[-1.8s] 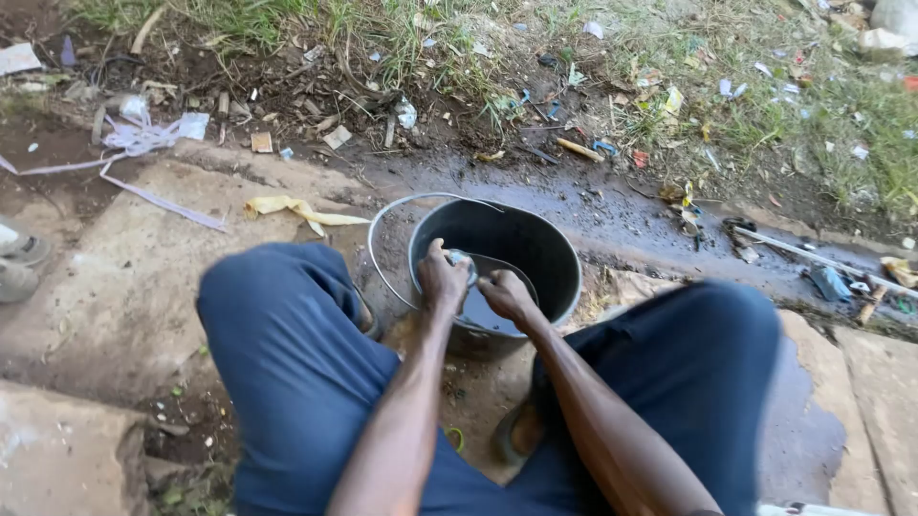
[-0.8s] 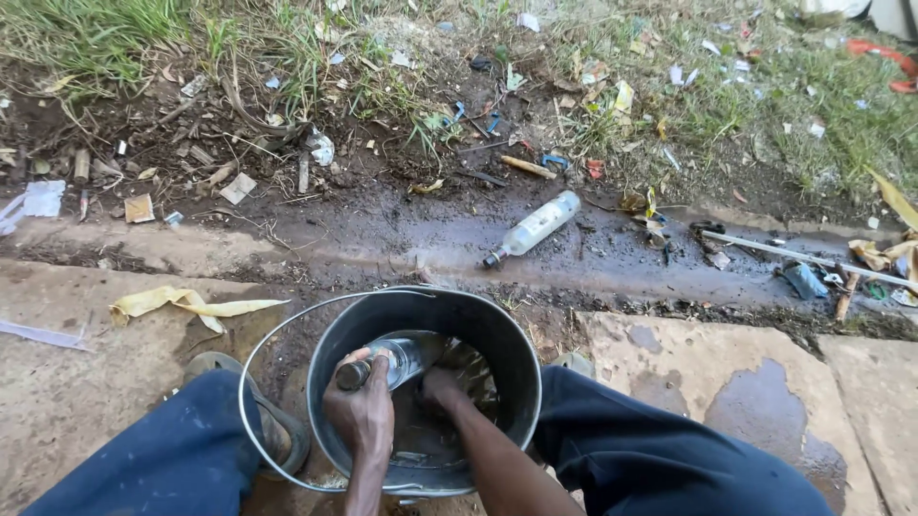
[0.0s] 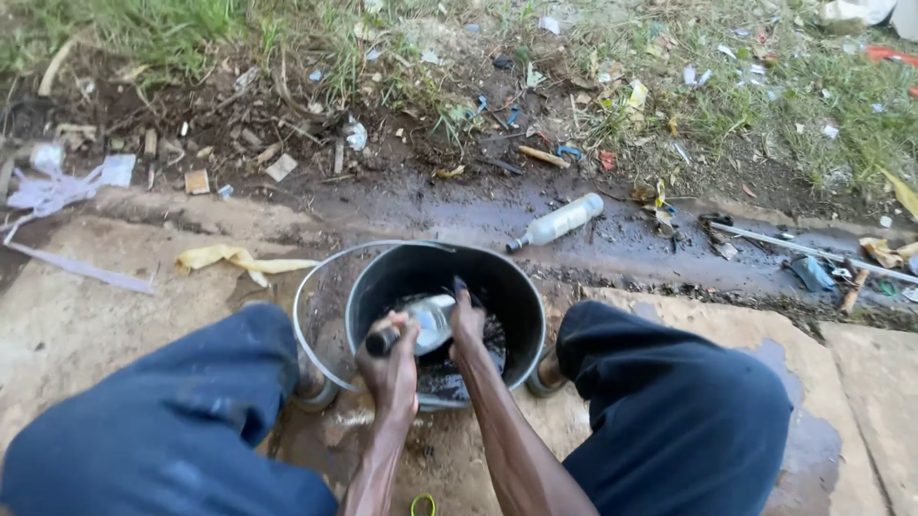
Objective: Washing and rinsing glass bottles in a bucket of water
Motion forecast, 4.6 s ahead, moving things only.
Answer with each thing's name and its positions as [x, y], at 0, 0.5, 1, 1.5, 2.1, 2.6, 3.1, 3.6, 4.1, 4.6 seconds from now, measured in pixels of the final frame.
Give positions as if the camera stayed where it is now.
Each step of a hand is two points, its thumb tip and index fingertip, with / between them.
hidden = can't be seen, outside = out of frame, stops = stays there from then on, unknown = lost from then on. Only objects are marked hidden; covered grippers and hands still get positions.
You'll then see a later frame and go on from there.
clear glass bottle with black cap: [425, 324] [421, 328] [407, 334] [412, 338] [395, 319] [427, 322] [404, 318] [438, 324] [422, 328] [417, 339]
black washing cloth: [460, 291] [474, 323] [464, 341] [456, 341] [469, 339] [481, 336] [430, 323] [484, 341] [480, 331] [434, 426]
black bucket with wire handle: [445, 322] [445, 322] [445, 322] [445, 322] [445, 322] [445, 322] [445, 322] [445, 322] [445, 322] [461, 358]
left hand: [417, 322]/[408, 316] [403, 344]/[395, 307] [410, 310]/[403, 313] [415, 312]/[402, 302] [409, 292]/[393, 279] [438, 290]/[426, 270] [427, 289]/[398, 276] [461, 299]/[445, 253] [395, 281]/[396, 294] [416, 296]/[406, 299]
right hand: [457, 288]/[450, 307] [475, 296]/[474, 304] [466, 325]/[481, 308] [459, 328]/[453, 321] [415, 288]/[405, 296] [465, 300]/[466, 315] [421, 277]/[416, 290] [470, 296]/[469, 316] [474, 309]/[482, 309] [432, 437]/[442, 435]

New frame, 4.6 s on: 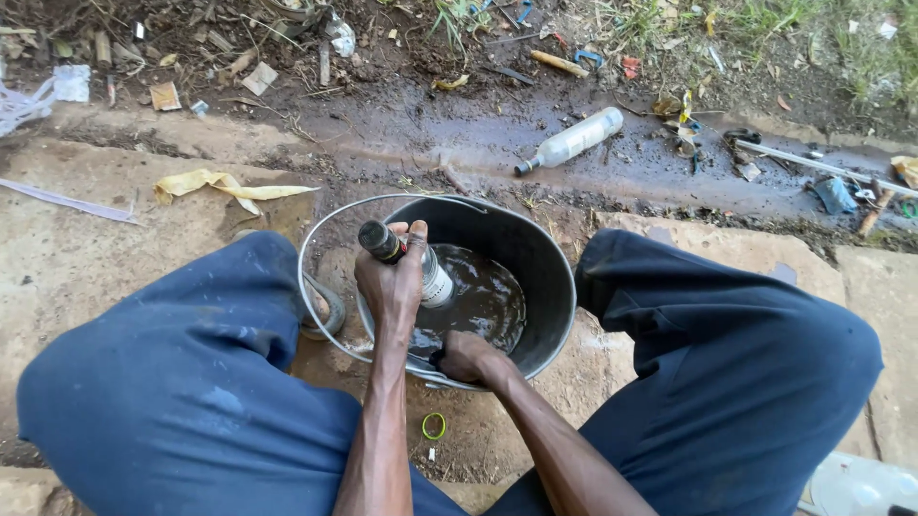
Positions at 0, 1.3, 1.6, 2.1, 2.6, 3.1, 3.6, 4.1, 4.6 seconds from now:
clear glass bottle with black cap: [422, 272] [448, 282] [403, 263] [477, 312] [466, 278] [469, 255] [449, 303] [424, 275] [409, 275]
black washing cloth: [439, 355] [446, 232] [417, 284] [469, 243] [503, 215] [517, 200] [456, 277] [430, 272] [463, 287]
left hand: [419, 227]/[408, 230] [450, 229]/[431, 227] [425, 222]/[399, 205] [421, 211]/[425, 212] [424, 279]/[433, 299] [396, 292]/[405, 297] [437, 256]/[430, 208] [421, 238]/[395, 235] [397, 238]/[383, 240]
right hand: [438, 366]/[447, 364] [450, 216]/[440, 242] [416, 286]/[416, 227] [446, 252]/[460, 232] [487, 205]/[498, 187] [510, 178]/[520, 178] [426, 272]/[427, 246] [402, 263]/[392, 237] [454, 262]/[465, 268]

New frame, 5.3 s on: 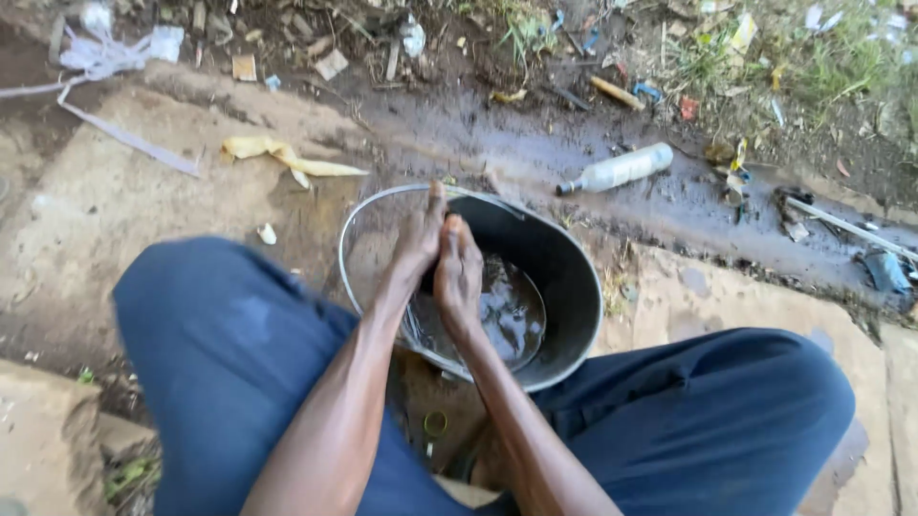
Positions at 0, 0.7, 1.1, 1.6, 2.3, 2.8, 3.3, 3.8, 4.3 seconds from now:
clear glass bottle with black cap: [442, 258] [447, 267] [445, 264] [437, 245] [441, 240] [454, 245] [459, 247] [475, 254] [456, 253]
black washing cloth: [432, 272] [468, 270] [482, 269] [451, 229] [463, 243] [482, 309] [466, 306] [441, 219] [443, 238]
left hand: [439, 183]/[451, 221] [430, 273]/[416, 264] [430, 249]/[422, 253] [444, 215]/[440, 214] [433, 199]/[438, 233] [443, 215]/[439, 225] [454, 215]/[445, 217] [437, 174]/[464, 197] [467, 183]/[473, 204]
right hand: [453, 216]/[444, 213] [492, 283]/[501, 290] [476, 263]/[488, 262] [449, 237]/[444, 224] [449, 263]/[461, 239] [498, 295]/[496, 295] [469, 291]/[463, 295] [440, 190]/[443, 187] [459, 186]/[457, 215]

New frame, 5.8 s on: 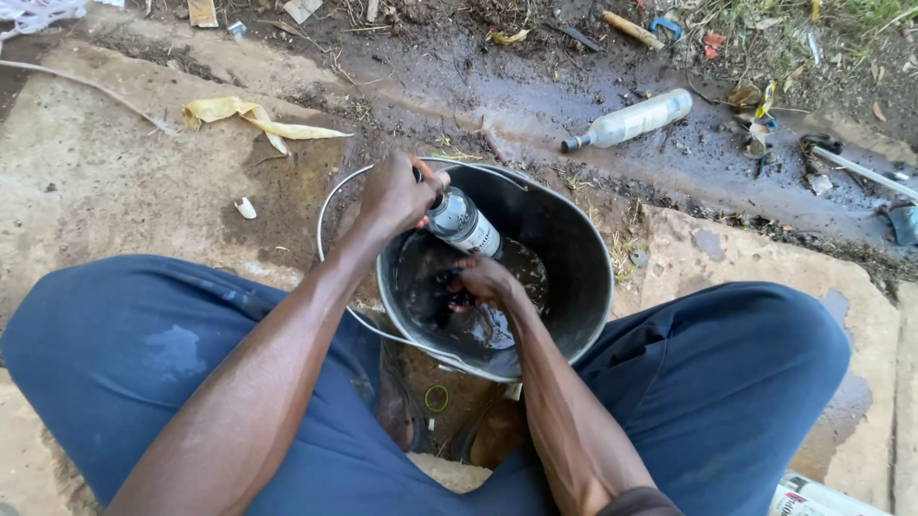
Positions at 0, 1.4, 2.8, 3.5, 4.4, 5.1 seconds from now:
clear glass bottle with black cap: [456, 218] [475, 249] [418, 256] [431, 264] [418, 186] [405, 188]
black washing cloth: [449, 291] [490, 196] [439, 226] [462, 255] [485, 287] [469, 319]
left hand: [441, 186]/[435, 188] [457, 217]/[485, 199] [424, 223]/[425, 180] [479, 187]/[464, 189] [417, 91]/[407, 90] [407, 98]/[399, 130]
right hand: [448, 282]/[435, 279] [476, 203]/[470, 198] [428, 236]/[419, 198] [462, 209]/[460, 206] [477, 226]/[470, 239] [468, 310]/[466, 318]

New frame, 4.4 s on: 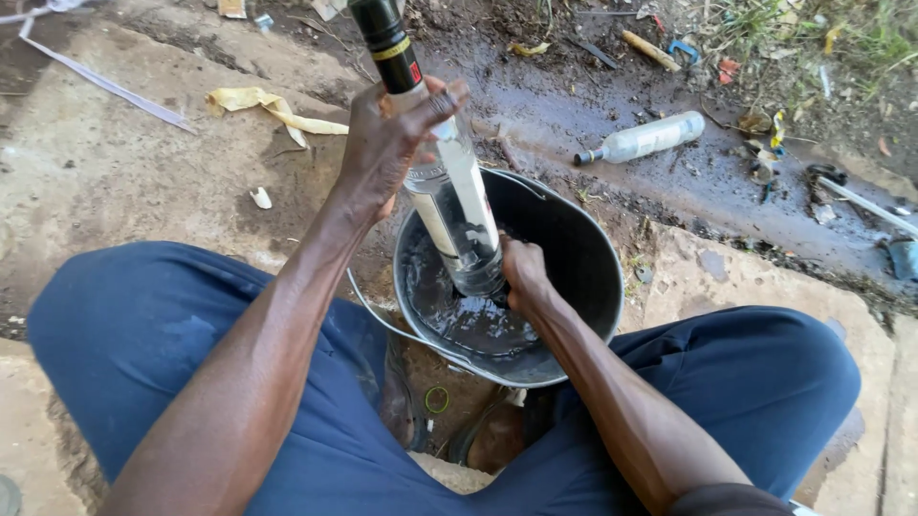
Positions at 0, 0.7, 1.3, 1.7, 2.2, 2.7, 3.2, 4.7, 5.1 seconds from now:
clear glass bottle with black cap: [445, 186] [429, 188] [448, 207] [472, 204] [436, 167] [440, 150] [453, 174] [483, 254] [470, 241]
black washing cloth: [495, 291] [473, 322] [466, 182] [482, 164] [520, 262] [530, 252] [495, 282] [528, 228] [505, 288]
left hand: [454, 94]/[440, 92] [440, 100]/[428, 130] [451, 112]/[438, 147] [462, 123]/[448, 161] [398, 54]/[395, 74] [371, 14]/[389, 46] [441, 86]/[430, 85] [505, 231]/[506, 206] [522, 201]/[502, 184]
right hand: [491, 230]/[483, 242] [472, 314]/[469, 321] [471, 189]/[482, 144] [466, 187]/[485, 201] [532, 195]/[524, 218] [529, 191]/[492, 190] [477, 240]/[464, 262] [504, 151]/[498, 195] [487, 200]/[510, 194]

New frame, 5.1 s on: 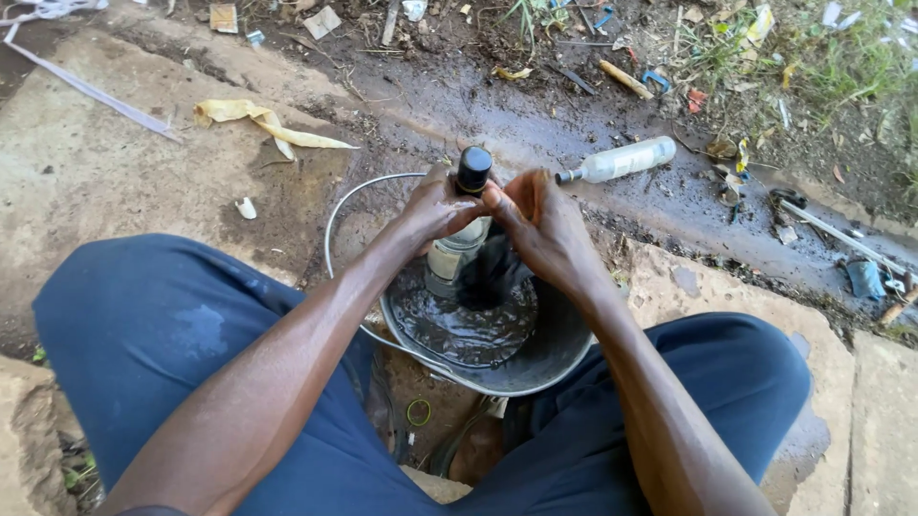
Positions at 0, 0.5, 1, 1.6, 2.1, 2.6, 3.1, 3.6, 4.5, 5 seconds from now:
clear glass bottle with black cap: [456, 241] [530, 205] [719, 368] [839, 472] [842, 493] [829, 472] hidden hidden hidden hidden
clear glass bottle with black cap: [622, 161] [622, 161] [622, 161] [622, 161] [622, 161] [622, 161] [625, 160] [640, 168] [518, 243] [470, 251]
black bucket with wire handle: [488, 290] [488, 290] [488, 290] [460, 285] [455, 282] [461, 271] [458, 270] [460, 262] stops
left hand: [506, 203]/[488, 188] [542, 203]/[521, 167] [511, 234]/[497, 198] [427, 192]/[405, 190] [426, 189]/[401, 191] [395, 185]/[382, 186] [407, 207]/[395, 219] [406, 203]/[396, 219] unknown
right hand: [475, 197]/[496, 194] [557, 143]/[565, 131] unknown

